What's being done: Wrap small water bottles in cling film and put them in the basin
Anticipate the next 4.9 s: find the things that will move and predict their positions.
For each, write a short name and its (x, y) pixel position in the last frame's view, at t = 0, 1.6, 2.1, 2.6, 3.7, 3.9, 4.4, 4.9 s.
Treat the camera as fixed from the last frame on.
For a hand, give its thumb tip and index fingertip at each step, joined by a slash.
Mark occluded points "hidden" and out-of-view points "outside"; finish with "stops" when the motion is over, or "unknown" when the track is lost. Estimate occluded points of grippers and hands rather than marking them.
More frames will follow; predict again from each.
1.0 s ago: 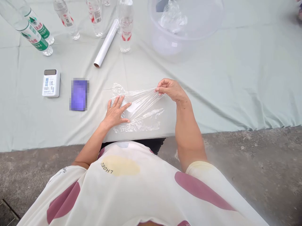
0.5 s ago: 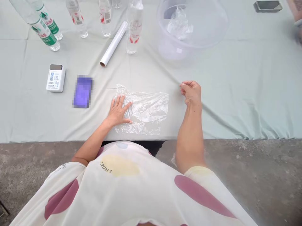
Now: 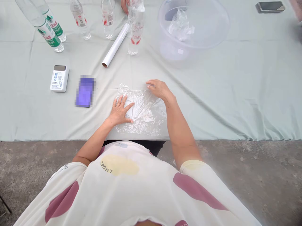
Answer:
small red-label water bottle: (108, 18) (112, 6) (129, 67) (129, 102) (127, 103) (127, 103) (125, 103) (124, 104)
sheet of cling film: (141, 111) (145, 105) (145, 105) (145, 105) (144, 105) (144, 105) (143, 105) (140, 108)
left hand: (132, 122)/(133, 104) (122, 5)/(116, 2) (127, 68)/(126, 70) (131, 102)/(125, 102) (117, 119)/(116, 121) (117, 117)/(117, 119) (119, 117)/(118, 118) (123, 119)/(119, 117)
right hand: (149, 87)/(146, 85) (140, 116)/(146, 97) (138, 115)/(145, 97) (135, 119)/(144, 96) (127, 126)/(125, 127) (129, 124)/(126, 125) (128, 106)/(129, 100) (128, 83)/(126, 80)

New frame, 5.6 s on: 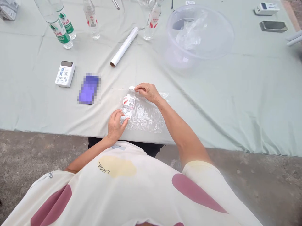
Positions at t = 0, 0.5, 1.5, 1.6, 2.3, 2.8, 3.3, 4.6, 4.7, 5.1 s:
small red-label water bottle: (128, 104) (138, 103) (167, 106) (172, 106) (160, 113) (143, 109) (154, 84) (146, 39) stops
sheet of cling film: (144, 111) (152, 105) (167, 106) (172, 106) (160, 113) (141, 109) (152, 85) (146, 39) stops
sheet of cling film: hidden hidden hidden hidden hidden hidden hidden (191, 32) (179, 43) (128, 90)
left hand: (127, 118)/(124, 118) (140, 120)/(144, 122) (165, 129)/(166, 130) (157, 115)/(158, 112) (150, 121)/(152, 109) (129, 102)/(133, 102) (143, 108)/(146, 104) (142, 107)/(147, 107) (142, 106)/(147, 106) (131, 97)/(134, 90)
right hand: (138, 91)/(134, 91) (135, 97)/(138, 91) (171, 106)/(172, 102) (179, 108)/(178, 104) (184, 110)/(180, 107) (161, 113)/(158, 106) (167, 64)/(168, 70) (193, 12)/(193, 15) unknown

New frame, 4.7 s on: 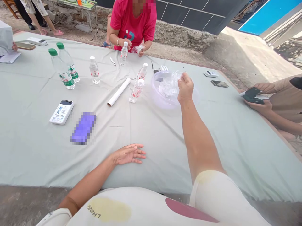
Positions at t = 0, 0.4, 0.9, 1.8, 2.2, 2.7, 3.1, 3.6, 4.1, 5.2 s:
sheet of cling film: (163, 95) (124, 132) (137, 149) (133, 160) (132, 161) (126, 160) (129, 163) (140, 156) (137, 153) (137, 155)
left hand: (138, 147)/(143, 147) (127, 140)/(129, 129) (130, 141)/(128, 140) (111, 156)/(109, 157) (115, 148)/(110, 146) (113, 144)/(112, 145) (115, 145)/(116, 141) (109, 138)/(110, 136) (129, 162)/(137, 149) (114, 132)/(113, 127)

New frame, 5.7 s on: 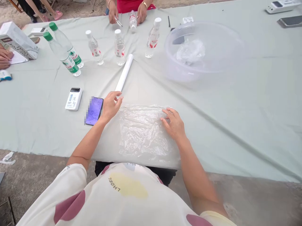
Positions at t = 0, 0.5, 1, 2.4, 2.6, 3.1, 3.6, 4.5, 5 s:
small red-label water bottle: (120, 48) (120, 46) (112, 46) (125, 137) (127, 137) (137, 134) (151, 133) (173, 136) (169, 137)
sheet of cling film: (145, 132) (148, 131) (148, 131) (148, 131) (149, 132) (155, 132) (160, 127) (170, 130) (168, 135)
left hand: (121, 98)/(122, 95) (125, 59)/(112, 49) (113, 52)/(110, 49) (120, 149)/(122, 150) (121, 150)/(123, 151) (141, 158)/(142, 156) (161, 164)/(158, 157) unknown
right hand: (162, 118)/(161, 112) (178, 123)/(178, 117) (183, 135)/(182, 129) (120, 131)/(121, 122) (113, 131)/(119, 129) (140, 129)/(138, 128) (148, 123)/(148, 119) (178, 126)/(175, 117) (170, 123)/(172, 115)

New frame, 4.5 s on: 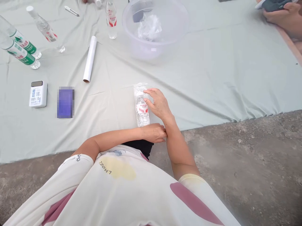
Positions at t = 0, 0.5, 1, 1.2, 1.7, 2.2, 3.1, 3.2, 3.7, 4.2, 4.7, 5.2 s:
small red-label water bottle: (142, 109) (143, 112) (137, 107) (132, 106) (122, 91) (100, 45) (97, 43) stops
small red-label water bottle: (111, 19) (111, 19) (111, 19) (111, 19) (111, 19) (111, 19) (111, 23) (111, 30) (112, 71) stops
sheet of cling film: (142, 105) (143, 112) (138, 107) (132, 106) (122, 91) (100, 45) (97, 43) stops
sheet of cling film: hidden hidden hidden hidden hidden hidden hidden hidden (128, 22) (145, 28) (128, 85) (118, 105)
right hand: (144, 99)/(142, 92) (140, 99)/(142, 92) (138, 98)/(142, 96) (125, 101)/(132, 103) (108, 69)/(116, 70) (85, 20)/(95, 27) (107, 22)/(106, 7) (109, 30)/(109, 20) (111, 69)/(114, 61) (145, 33)/(150, 31) (128, 107)/(124, 106) (134, 100)/(125, 106)

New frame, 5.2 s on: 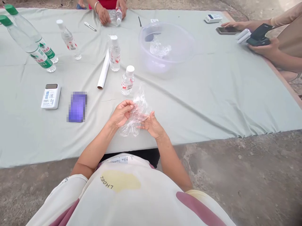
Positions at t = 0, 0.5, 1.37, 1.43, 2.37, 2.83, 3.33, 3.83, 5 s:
small red-label water bottle: (128, 80) (128, 80) (128, 80) (128, 80) (120, 106) (117, 118) (114, 119) (115, 120) (155, 119)
sheet of cling film: (136, 113) (129, 120) (145, 119) (145, 119) (130, 119) (133, 117) (132, 117) (136, 117) (153, 117)
left hand: (134, 107)/(132, 106) (98, 116)/(96, 115) (124, 109)/(124, 110) (120, 109)/(120, 110) (110, 109)/(110, 111) (108, 109)/(110, 111) (102, 125)/(102, 122) (107, 136)/(109, 137) (164, 167)/(166, 165)
right hand: (150, 109)/(138, 114) (145, 103)/(145, 108) (168, 102)/(163, 103) (168, 103)/(164, 104) unknown

